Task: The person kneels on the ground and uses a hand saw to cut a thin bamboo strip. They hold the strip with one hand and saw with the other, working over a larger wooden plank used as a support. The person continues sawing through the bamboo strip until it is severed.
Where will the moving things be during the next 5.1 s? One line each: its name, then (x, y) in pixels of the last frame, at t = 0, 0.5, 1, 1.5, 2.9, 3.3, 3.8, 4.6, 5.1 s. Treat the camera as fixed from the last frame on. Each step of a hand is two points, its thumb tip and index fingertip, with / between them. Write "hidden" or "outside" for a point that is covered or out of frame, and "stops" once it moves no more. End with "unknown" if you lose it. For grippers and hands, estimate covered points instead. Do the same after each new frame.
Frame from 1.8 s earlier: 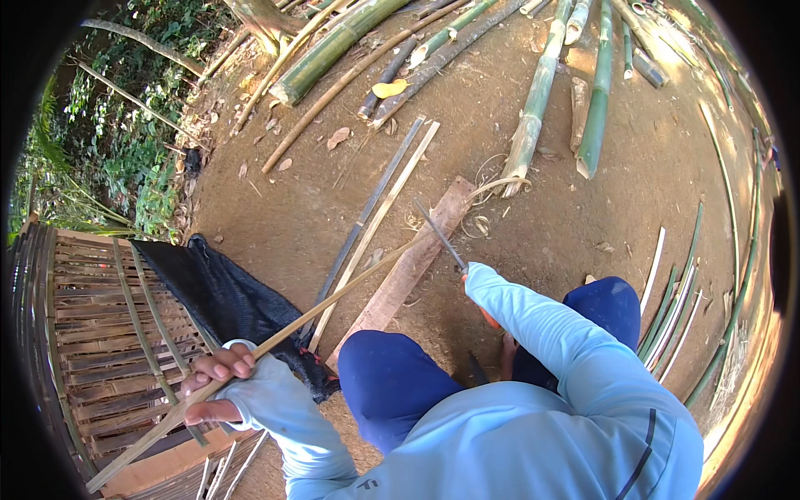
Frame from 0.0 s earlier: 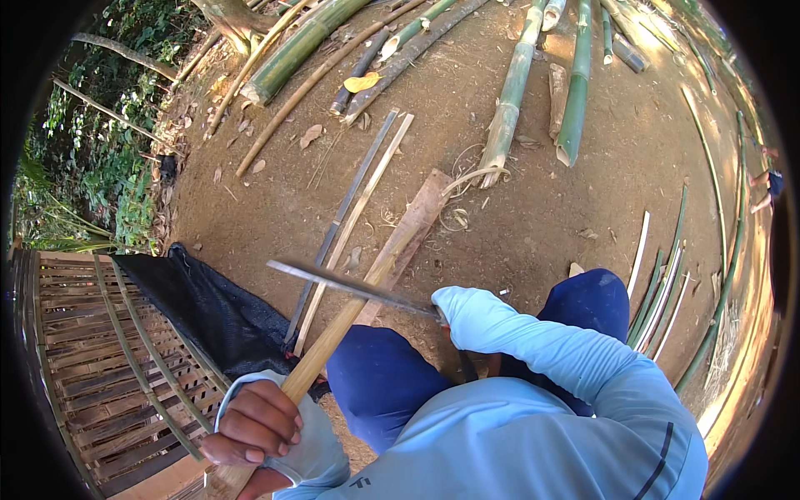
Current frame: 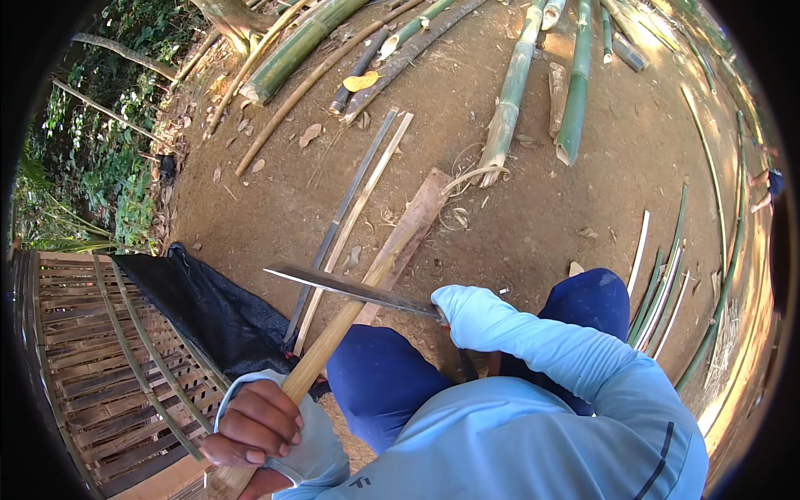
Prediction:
thin flat bamboo strip: (338, 330) (345, 324) (340, 319) (331, 315) (298, 320) (309, 320) (315, 315) (306, 317) (211, 276)
machete with orange handle: (366, 294) (413, 254) (393, 257) (397, 253) (360, 264) (392, 244) (380, 260) (442, 238) (454, 206)
left hand: outside/(251, 454) (272, 498)/(257, 456) (261, 486)/(241, 446) (225, 496)/(228, 441) (180, 454)/(193, 409) (194, 468)/(205, 421) (196, 473)/(209, 424) (182, 459)/(198, 412) (199, 271)/(194, 243)
right hand: (450, 323)/(449, 310) (458, 301)/(459, 290) (448, 301)/(450, 286) (450, 295)/(451, 286) (430, 302)/(429, 290) (441, 289)/(443, 281) (444, 287)/(443, 281) (459, 272)/(464, 276) (455, 258)/(461, 254)

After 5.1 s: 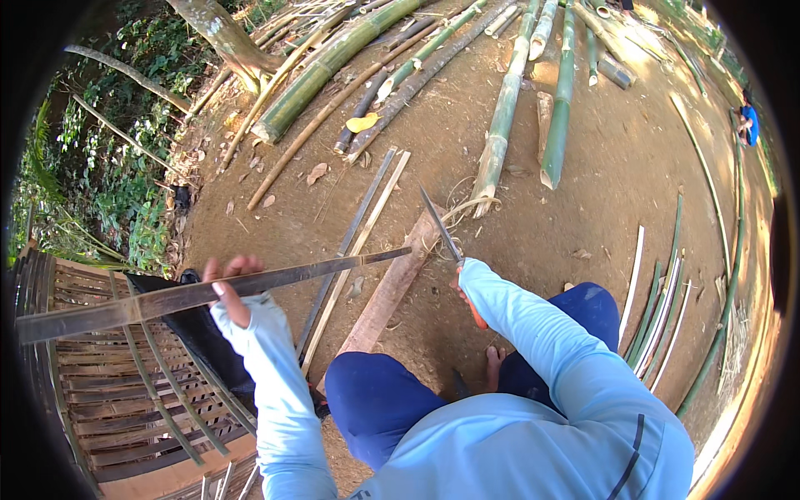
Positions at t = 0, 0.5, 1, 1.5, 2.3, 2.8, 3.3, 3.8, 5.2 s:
thin flat bamboo strip: (225, 289) (230, 221) (377, 58) (426, 167) (322, 280) (327, 278) (297, 317) (276, 386) (355, 388)
machete with orange handle: (446, 236) (384, 231) (398, 212) (369, 221) (384, 308) (447, 279) (418, 254) (375, 291) (350, 346)
left hand: (216, 282)/(212, 262) (230, 223)/(234, 185) (388, 331)/(392, 316) (306, 337)/(321, 305) (145, 364)/(164, 350) (134, 379)/(150, 328) (161, 455)/(158, 403) outside/(206, 460) outside
right hand: (449, 285)/(454, 281) (398, 313)/(414, 280) (385, 254)/(402, 240) (333, 268)/(326, 272) (409, 341)/(412, 349) (445, 325)/(449, 328) (453, 319)/(466, 304) (442, 351)/(450, 333) (455, 399)/(455, 383)

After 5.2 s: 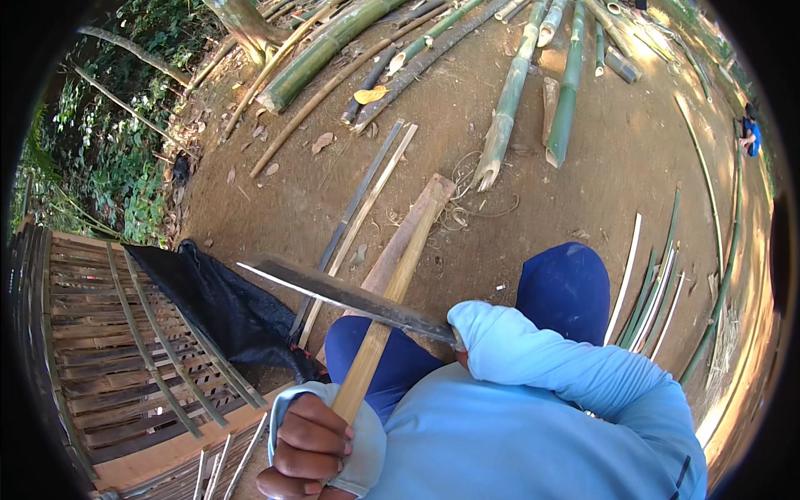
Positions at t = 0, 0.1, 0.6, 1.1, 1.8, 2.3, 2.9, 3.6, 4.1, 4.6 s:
thin flat bamboo strip: (379, 334) (369, 349) (377, 334) (374, 337) (382, 325) (386, 322) (389, 308) (388, 286) (394, 281) (386, 290)
machete with orange handle: (362, 301) (352, 314) (364, 290) (356, 312) (361, 306) (380, 286) (390, 260) (395, 254) (412, 237) (381, 238)
left hand: outside/(311, 482) outside/(305, 488) outside/(317, 494) outside/(312, 495) outside outside outside/(314, 496) outside/(298, 494) stops
right hand: (466, 357)/(466, 341) (467, 362)/(468, 347) (468, 347)/(466, 334) (466, 355)/(466, 338) (466, 340)/(465, 325) (473, 317)/(473, 307) (477, 302)/(474, 293) (477, 287)/(476, 275) (482, 259)/(478, 249) (461, 284)/(462, 269)

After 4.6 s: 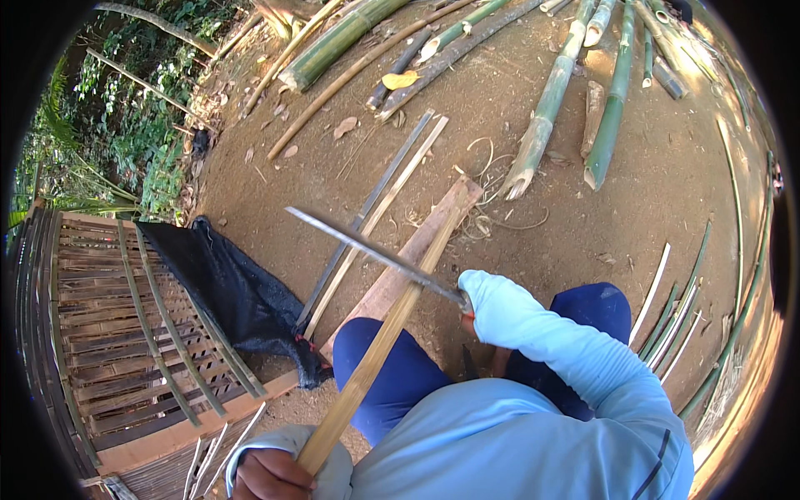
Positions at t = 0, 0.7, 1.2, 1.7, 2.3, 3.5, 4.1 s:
thin flat bamboo strip: (380, 347) (386, 359) (388, 347) (391, 346) (386, 324) (357, 287) (343, 297)
machete with orange handle: (390, 259) (373, 308) (385, 292) (407, 270) (421, 244) (435, 208) (470, 207)
left hand: outside outside outside outside outside (169, 463)/(183, 456) (151, 453)/(166, 445)
right hand: (470, 318)/(473, 302) (466, 365)/(472, 352) (473, 353)/(478, 339) (485, 326)/(485, 316) (482, 286)/(482, 277) (478, 246)/(479, 241) (489, 244)/(491, 241)

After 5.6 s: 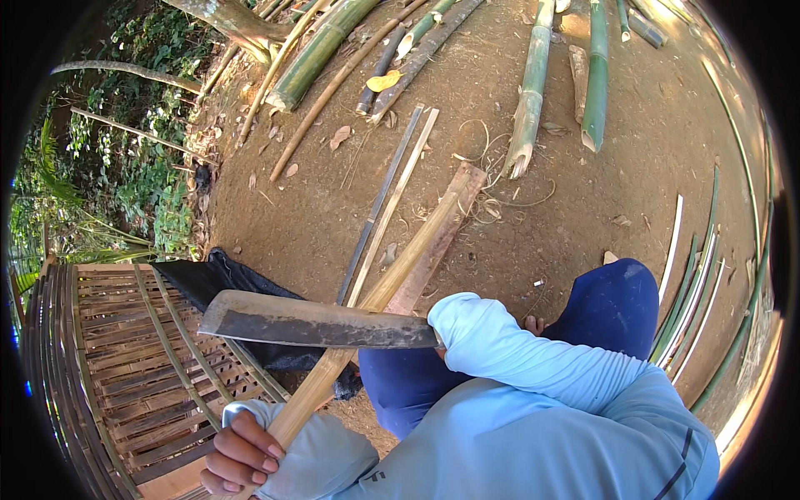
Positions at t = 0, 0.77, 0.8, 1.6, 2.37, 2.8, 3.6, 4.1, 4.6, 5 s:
thin flat bamboo strip: (335, 357) (354, 350) (355, 350) (365, 340) (356, 314) (355, 302) (362, 293) (367, 284) stops
machete with orange handle: (331, 326) (398, 280) (399, 280) (437, 235) (393, 253) (391, 242) (429, 209) (449, 192) (427, 207) (428, 205)
left hand: outside/(231, 482) outside/(251, 491) outside/(251, 491) outside/(243, 499) outside/(219, 478) (207, 494)/(202, 466) (194, 491)/(197, 471) (174, 467)/(190, 466) (186, 472)/(203, 470) (196, 480)/(210, 467)
right hand: (448, 347)/(450, 334) (488, 329)/(490, 316) (487, 337)/(487, 322) (502, 294)/(500, 284) (483, 279)/(478, 271) (481, 263)/(476, 255) (491, 245)/(488, 237) (486, 232)/(489, 229) stops

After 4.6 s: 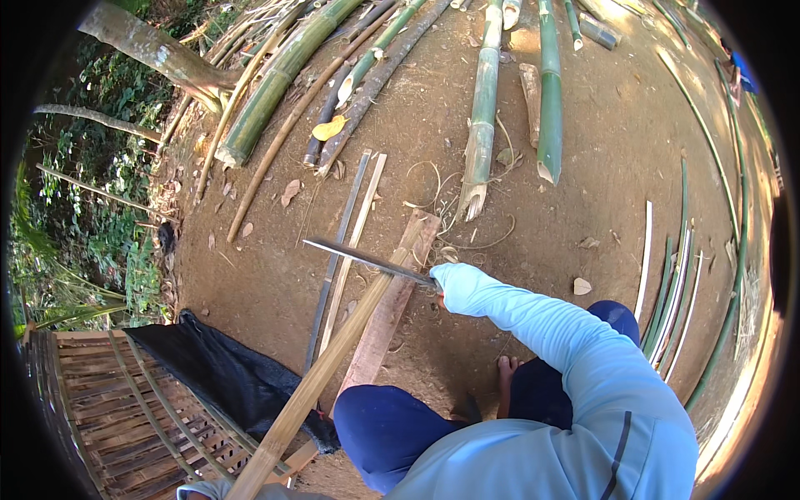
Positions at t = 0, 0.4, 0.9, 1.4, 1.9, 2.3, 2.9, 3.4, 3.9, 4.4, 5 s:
thin flat bamboo strip: (322, 367) (321, 370) (311, 399) (278, 436) (280, 449) (289, 432) (289, 427) (296, 406) (304, 407) (306, 398) (313, 386)
machete with orange handle: (380, 265) (381, 264) (420, 241) (319, 334) (274, 399) (272, 377) (295, 362) (314, 331) (317, 334) (325, 329) (397, 260)
right hand: (444, 293)/(444, 284) (444, 291)/(444, 282) (457, 275)/(458, 269) (407, 387)/(409, 371) (389, 415)/(390, 397) (390, 415)/(395, 395) (400, 397)/(401, 381) (411, 378)/(412, 360) (408, 383)/(411, 367) (419, 360)/(417, 345) (441, 317)/(445, 308)

